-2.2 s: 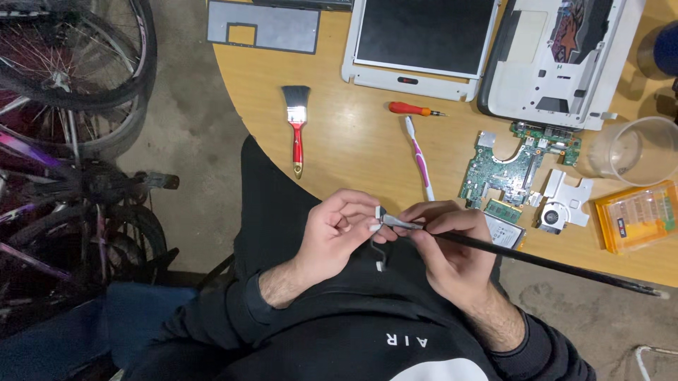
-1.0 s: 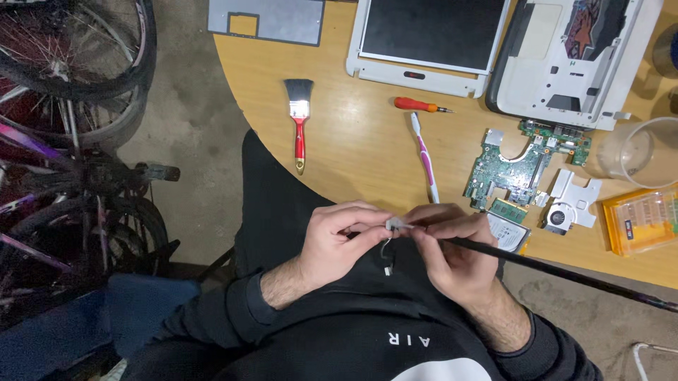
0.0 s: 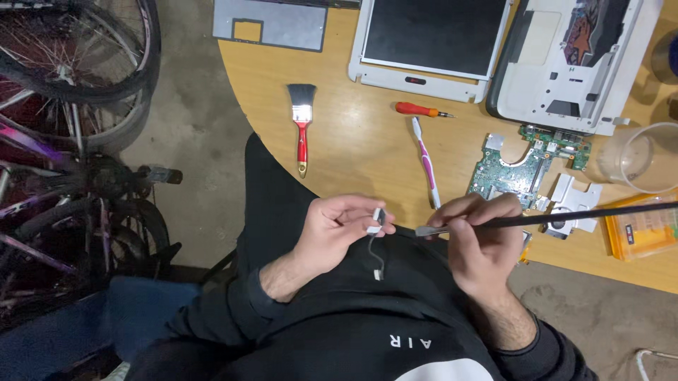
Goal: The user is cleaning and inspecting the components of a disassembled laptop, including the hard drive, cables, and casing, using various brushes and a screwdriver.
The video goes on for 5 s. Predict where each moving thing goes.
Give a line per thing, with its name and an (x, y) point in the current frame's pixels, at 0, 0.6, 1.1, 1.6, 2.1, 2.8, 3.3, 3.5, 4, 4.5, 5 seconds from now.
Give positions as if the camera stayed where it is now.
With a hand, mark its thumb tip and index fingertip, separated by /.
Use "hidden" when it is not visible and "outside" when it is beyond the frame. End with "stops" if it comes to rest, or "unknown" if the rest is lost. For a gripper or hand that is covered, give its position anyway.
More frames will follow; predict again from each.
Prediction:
short cable with white connectors: (372, 243) (378, 248) (380, 232) (381, 240) (387, 240) stops
long thin black brush: (551, 217) (532, 279) (544, 208) (495, 217) (500, 193) (513, 252) (509, 274) (508, 274) (503, 282) (497, 283) (476, 253)
left hand: (379, 224)/(384, 204) (389, 234)/(391, 216) (384, 225)/(388, 203) (398, 236)/(395, 208) (392, 218)/(404, 199) (390, 221)/(391, 202) (390, 220)/(390, 201) stops
right hand: (453, 222)/(469, 226) (411, 239)/(433, 239) (432, 222)/(439, 218) (397, 215)/(397, 219) (407, 206)/(402, 216) (419, 221)/(434, 224) (419, 220)/(431, 225) (420, 221)/(432, 227) (415, 220)/(429, 227) (417, 220)/(430, 224) (410, 220)/(424, 226)

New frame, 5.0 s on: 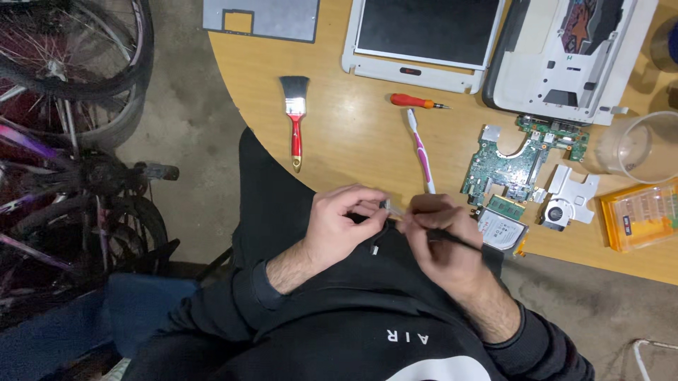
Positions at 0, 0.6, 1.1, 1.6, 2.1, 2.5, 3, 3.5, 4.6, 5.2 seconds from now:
short cable with white connectors: (381, 230) (377, 206) (409, 234) (384, 241) (386, 236) (386, 234) (388, 238) stops
long thin black brush: (471, 246) (452, 177) (503, 180) (463, 191) (475, 179) (517, 251) (502, 258) (501, 257) (504, 240) (502, 257)
left hand: (388, 211)/(385, 195) (366, 204)/(360, 199) (386, 267)/(387, 257) (390, 226)/(403, 207) (387, 211)/(395, 191) (386, 211)/(391, 191) (386, 218)/(389, 200) stops
right hand: (405, 214)/(418, 220) (402, 214)/(429, 220) (426, 205)/(457, 218) (396, 219)/(430, 228) (432, 199)/(421, 227) (419, 219)/(442, 218) (407, 219)/(423, 224) (408, 219)/(422, 224) (407, 214)/(435, 248) (409, 220)/(425, 237)

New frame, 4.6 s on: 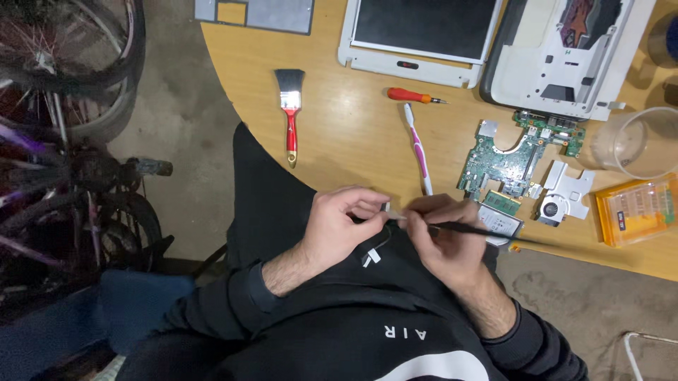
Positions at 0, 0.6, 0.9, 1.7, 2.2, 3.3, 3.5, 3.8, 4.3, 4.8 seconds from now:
short cable with white connectors: (388, 235) (390, 234) (389, 234) (396, 175) (410, 177) (383, 175) (385, 175) (384, 179) (379, 181) (376, 183)
long thin black brush: (503, 237) (501, 254) (497, 260) (490, 199) (493, 214) (466, 218) (515, 234) (512, 251) (510, 257) (502, 241)
left hand: (386, 215)/(387, 197) (388, 216)/(389, 197) (389, 215)/(389, 195) (387, 207)/(394, 220) (401, 226)/(405, 222) (391, 226)/(386, 208) stops
right hand: (406, 210)/(434, 245) (408, 217)/(424, 234) (412, 215)/(421, 223) (399, 216)/(398, 201) (405, 199)/(400, 195) (416, 212)/(440, 206) (418, 217)/(440, 218) (413, 220)/(432, 221) (410, 220)/(431, 224) (412, 222)/(427, 224)

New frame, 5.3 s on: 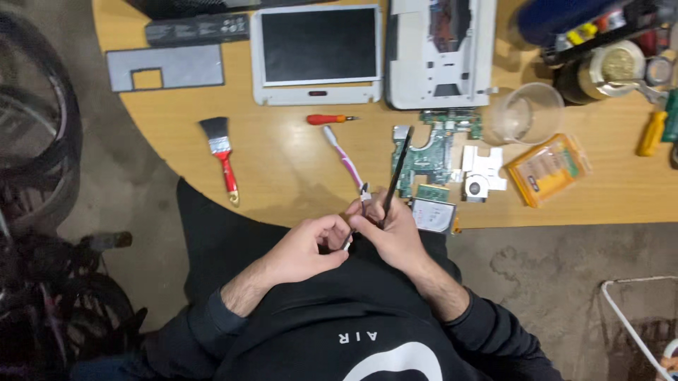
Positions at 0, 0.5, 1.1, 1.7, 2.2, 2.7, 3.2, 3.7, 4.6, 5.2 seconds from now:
short cable with white connectors: (358, 217) (407, 208) (467, 179) stops
long thin black brush: (396, 178) (489, 177) (513, 180) (475, 182) (314, 176) (313, 141) (328, 140) (358, 151) (248, 155) (236, 138)
pink and white toothbrush: (345, 160) (345, 160) (345, 160) (345, 160) (345, 160) (368, 165) (379, 167) (385, 170) stops
small red-orange screwdriver: (331, 119) (331, 119) (331, 119) (331, 119) (331, 119) (331, 119) (340, 124) (380, 158) stops
red-handled paintbrush: (222, 156) (222, 156) (222, 156) (222, 156) (222, 156) (222, 156) (222, 156) (222, 156) (227, 145) (219, 133)
left hand: (345, 257)/(347, 243) (396, 205)/(401, 207) (449, 189)/(446, 173) (387, 209)/(369, 215) (330, 180)/(334, 184) (318, 142)/(309, 144) (332, 146)/(325, 141) (375, 168)/(352, 171) (249, 165)/(239, 170) (243, 151)/(224, 138)
right hand: (353, 218)/(381, 220) (435, 198)/(462, 213) (474, 197)/(502, 215) (461, 191)/(456, 202) (331, 210)/(332, 191) (362, 182)/(366, 172) (371, 177)/(373, 169) (373, 192)/(372, 185) (315, 215)/(317, 207) (352, 201)/(350, 196)

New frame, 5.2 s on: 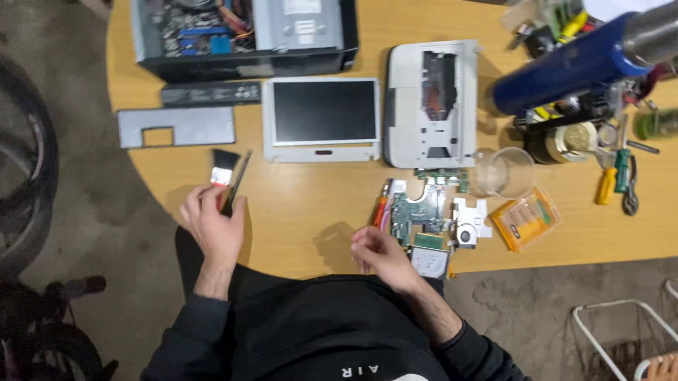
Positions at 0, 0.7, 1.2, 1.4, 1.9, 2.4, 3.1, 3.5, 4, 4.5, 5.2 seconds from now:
long thin black brush: (235, 188) (224, 199) stops
white laptop top casing: (432, 104) (432, 104) (420, 103) (411, 111) (377, 161) (327, 221) (322, 214) (315, 211) (335, 271) (331, 226) (300, 219)
left hand: (243, 201)/(225, 191) (379, 193)/(381, 154) (378, 184)/(370, 159) (374, 177)/(373, 170) (358, 226)/(349, 206) (258, 253)/(270, 238) (305, 268)/(258, 237) (266, 253)/(253, 232) (335, 316)/(338, 310) (240, 255)/(243, 227) (254, 266)/(245, 250)
right hand: (353, 248)/(350, 243) (420, 158)/(417, 163) (420, 171)/(417, 170) (420, 176)/(417, 178) (427, 205)/(427, 200) (372, 259)/(391, 216) (340, 257)/(396, 208) (362, 243)/(379, 208) (369, 309)/(338, 252) (363, 281)/(354, 255) (350, 264)/(355, 233)

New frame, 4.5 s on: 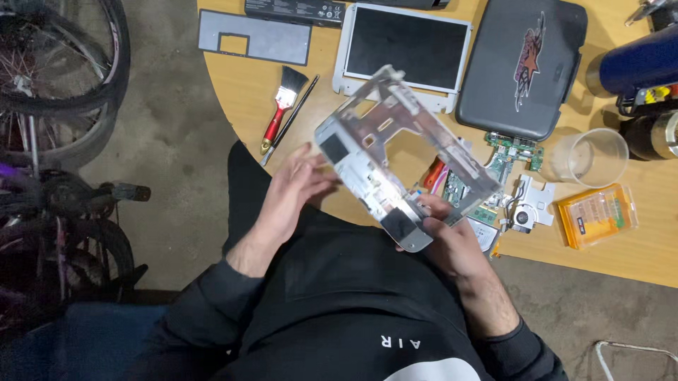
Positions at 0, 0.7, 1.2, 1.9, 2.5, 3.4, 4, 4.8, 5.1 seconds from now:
white laptop top casing: (405, 159) (367, 153) (372, 158) (378, 159) (376, 167) (382, 164) (367, 223) (390, 152) (394, 130)
left hand: (307, 164)/(308, 147) (307, 190)/(302, 173) (300, 178)/(313, 178) (306, 184)/(318, 182) (304, 185)/(316, 184) (337, 180)/(318, 173) (335, 191)/(332, 181) (348, 202)/(370, 188) (347, 190)/(353, 178)
right hand: (420, 226)/(416, 198) (401, 214)/(414, 187) (404, 211)/(422, 186) (426, 198)/(427, 180) (433, 198)/(426, 190) (425, 206)/(422, 185) (435, 200)/(427, 177) (424, 201)/(425, 173) (407, 210)/(417, 182)

